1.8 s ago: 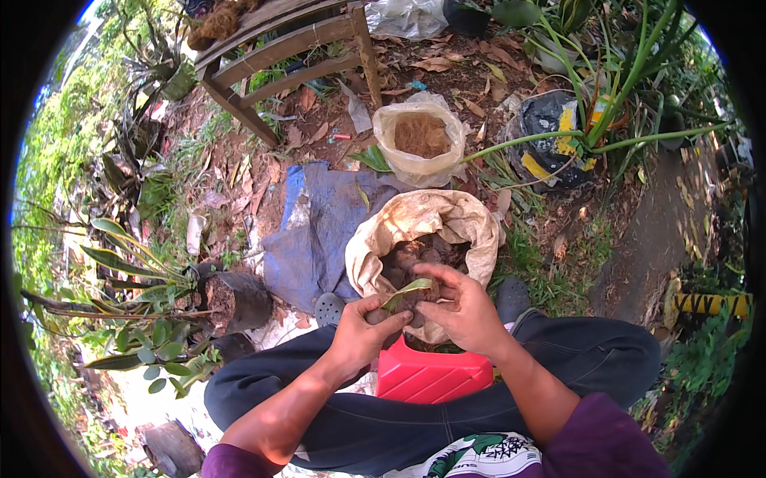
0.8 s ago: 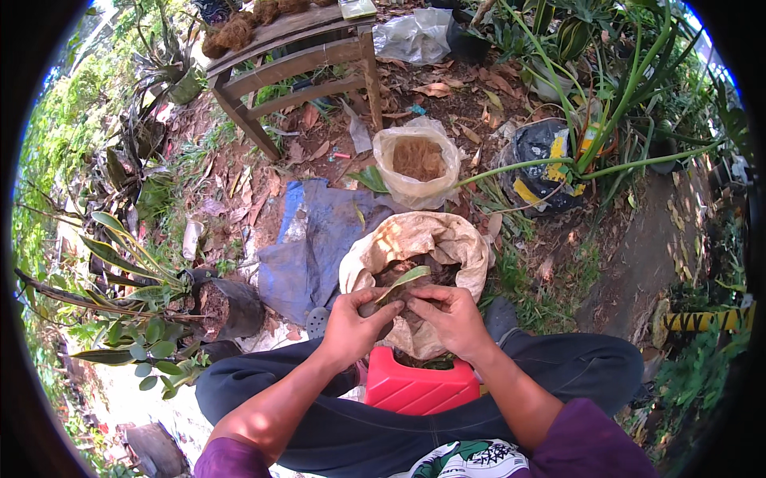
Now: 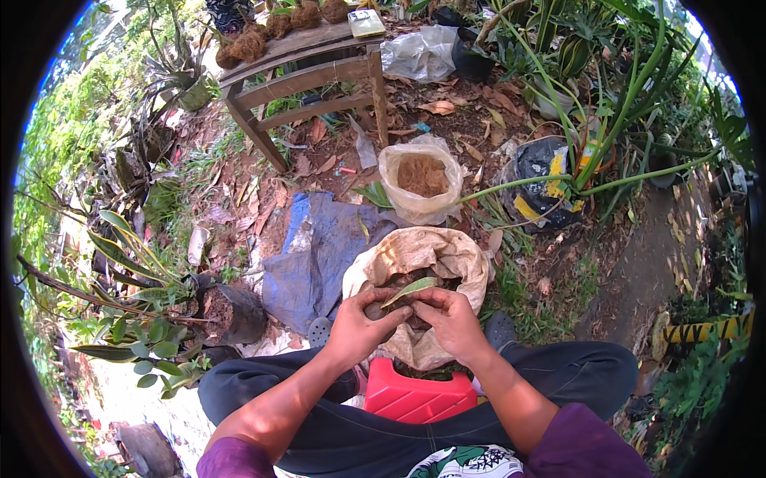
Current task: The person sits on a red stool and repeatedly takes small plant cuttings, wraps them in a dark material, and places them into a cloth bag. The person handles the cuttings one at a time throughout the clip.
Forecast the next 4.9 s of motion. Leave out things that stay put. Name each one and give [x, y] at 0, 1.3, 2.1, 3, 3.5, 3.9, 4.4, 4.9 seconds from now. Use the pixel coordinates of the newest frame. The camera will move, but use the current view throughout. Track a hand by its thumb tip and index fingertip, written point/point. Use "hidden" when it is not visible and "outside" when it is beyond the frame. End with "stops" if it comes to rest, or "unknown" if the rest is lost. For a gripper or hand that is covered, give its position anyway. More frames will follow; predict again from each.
soil ball with green leaf cutting: [378, 311] [392, 314] [393, 322] [384, 301] [382, 301] [384, 306] [374, 288] [374, 290]
left hand: [401, 311]/[397, 301] [417, 310]/[416, 316] [417, 325]/[414, 326] [407, 299]/[408, 296] [399, 308]/[390, 294] [386, 279]/[398, 284] [362, 261]/[386, 267] [364, 264]/[385, 268]
right hand: [413, 306]/[405, 298] [427, 291]/[418, 292] [425, 303]/[419, 300] [447, 296]/[453, 284] [408, 305]/[400, 291] [426, 282]/[419, 283] [417, 288]/[410, 278] [408, 292]/[406, 291]

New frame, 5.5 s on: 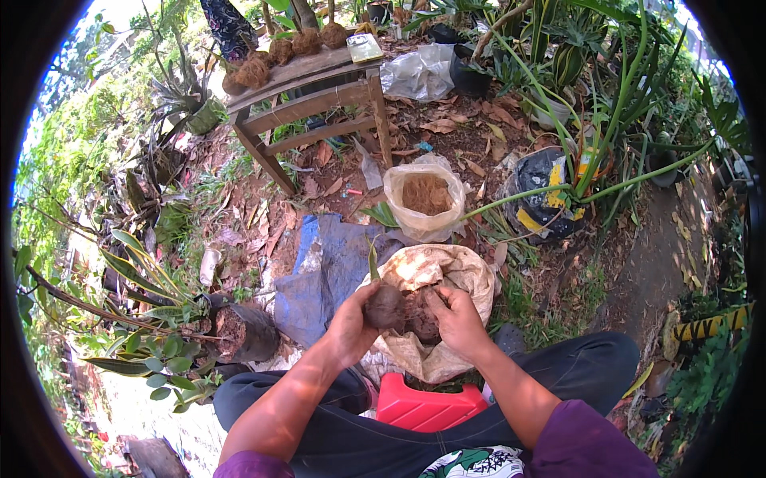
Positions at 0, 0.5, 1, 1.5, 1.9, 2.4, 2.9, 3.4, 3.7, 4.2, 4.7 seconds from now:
soil ball with green leaf cutting: [382, 306] [386, 304] [407, 311] [405, 306] [401, 313] [395, 313] [389, 311] [397, 307] [396, 314] [366, 289] [356, 292]
left hand: [372, 282]/[394, 286] [376, 288]/[380, 283] [393, 287]/[407, 285] [416, 305]/[414, 295] [394, 294]/[408, 295] [399, 302]/[402, 290] [401, 308]/[400, 283] [423, 321]/[400, 277] [417, 318]/[404, 289] [386, 283]/[369, 267] [351, 266]/[365, 273]
right hand: [422, 295]/[416, 300] [394, 344]/[401, 306] [424, 288]/[408, 292] [429, 289]/[399, 298] [412, 302]/[390, 298] [405, 312]/[392, 302] [420, 298]/[397, 291] [423, 299]/[401, 297] [428, 299]/[400, 307] [421, 306]/[380, 295] [384, 341]/[377, 299]

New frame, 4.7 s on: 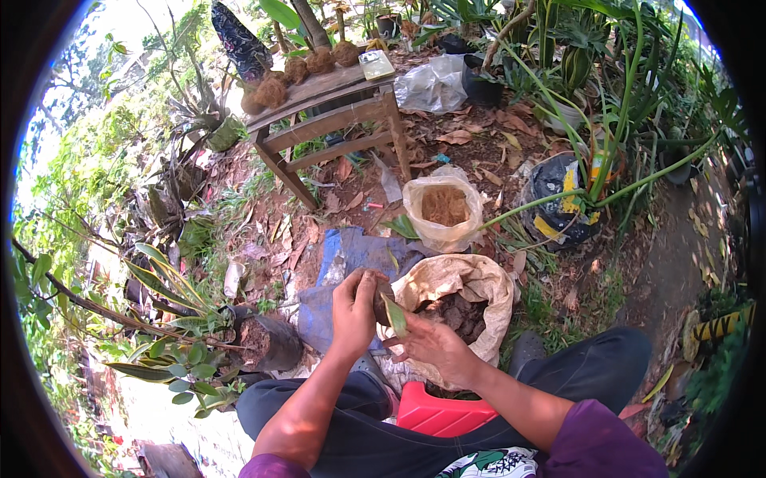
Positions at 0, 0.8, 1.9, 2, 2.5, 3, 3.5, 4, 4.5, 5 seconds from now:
soil ball with green leaf cutting: [377, 301] [402, 299] [408, 307] [407, 308] [396, 309] [442, 308] [424, 303] [423, 302] [421, 291] [440, 300]
left hand: [372, 276]/[386, 283] [416, 301]/[399, 280] [430, 324]/[414, 280] [429, 326]/[413, 281] [410, 307]/[402, 280] [435, 335]/[435, 301] [431, 327]/[420, 276] [423, 328]/[412, 278] [415, 315]/[404, 273] [421, 326]/[423, 310]
right hand: [403, 347]/[397, 308] [423, 302]/[409, 300] [429, 303]/[410, 313] [429, 304]/[412, 311] [418, 305]/[396, 318] [457, 276]/[428, 285] [444, 274]/[416, 276] [417, 293]/[422, 275] [419, 282]/[415, 268] [445, 269]/[423, 279]

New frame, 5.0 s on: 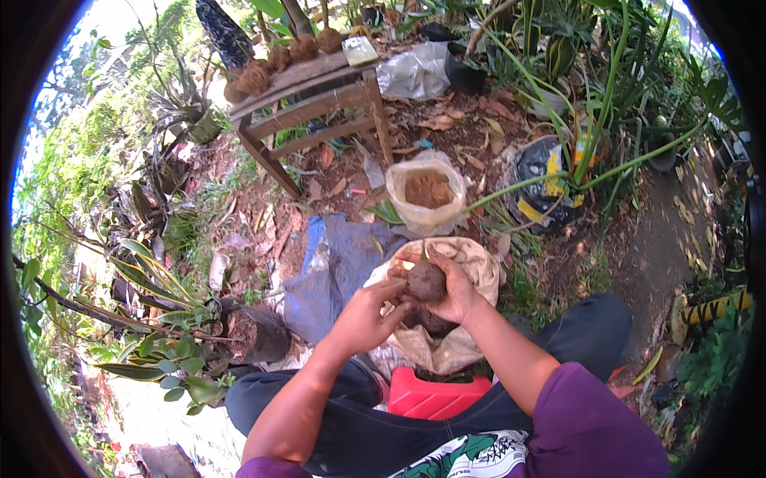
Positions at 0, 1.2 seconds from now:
soil ball with green leaf cutting: [426, 282] [437, 296]
left hand: [408, 307]/[409, 291] [424, 290]/[421, 290]
right hand: [430, 250]/[409, 261] [463, 296]/[468, 288]

